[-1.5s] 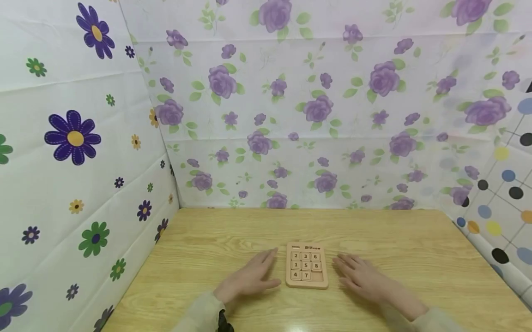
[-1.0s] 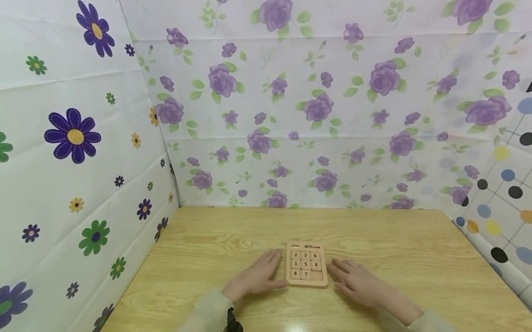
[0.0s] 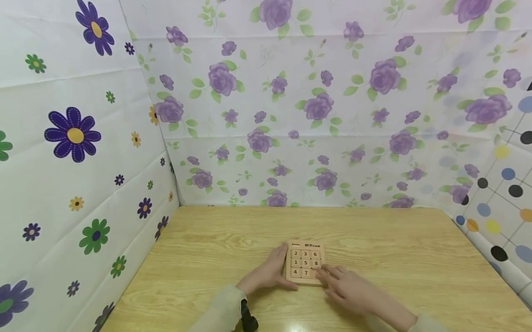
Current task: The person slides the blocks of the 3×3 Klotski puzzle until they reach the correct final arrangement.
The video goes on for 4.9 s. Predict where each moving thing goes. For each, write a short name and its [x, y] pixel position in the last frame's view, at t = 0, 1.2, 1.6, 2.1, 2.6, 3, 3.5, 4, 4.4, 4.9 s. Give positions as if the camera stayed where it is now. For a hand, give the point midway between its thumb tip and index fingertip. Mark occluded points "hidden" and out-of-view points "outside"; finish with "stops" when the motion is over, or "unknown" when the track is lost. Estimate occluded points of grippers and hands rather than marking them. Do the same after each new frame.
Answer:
wooden number 7 tile: [306, 273] [306, 273] [306, 273] [307, 273] [312, 273] [316, 274] stops
right hand: [315, 276] [304, 281] [308, 284] [308, 283] [309, 282] [315, 283] [318, 283] [311, 279] [304, 280] [295, 279]

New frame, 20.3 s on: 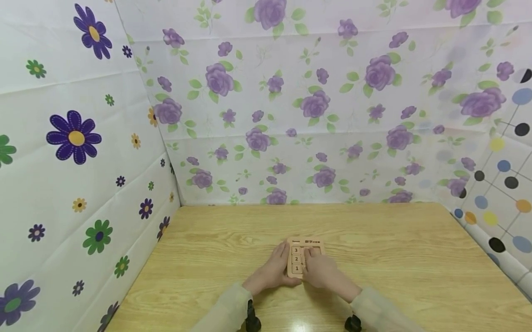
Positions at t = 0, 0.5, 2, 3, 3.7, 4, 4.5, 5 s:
right hand: [301, 256] [300, 257] [312, 264] [313, 266] [312, 261] [311, 258] stops

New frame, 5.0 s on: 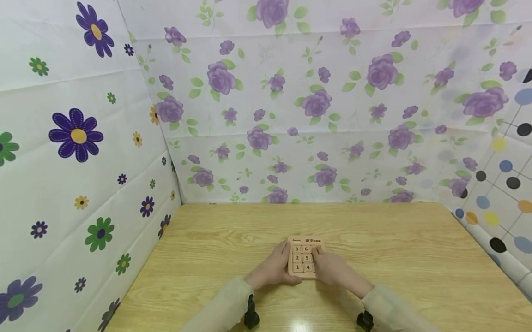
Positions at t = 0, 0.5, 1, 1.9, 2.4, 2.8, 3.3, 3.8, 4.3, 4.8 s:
right hand: [310, 254] [311, 254] [311, 261] [314, 275] [313, 273] [313, 271] [314, 270] stops

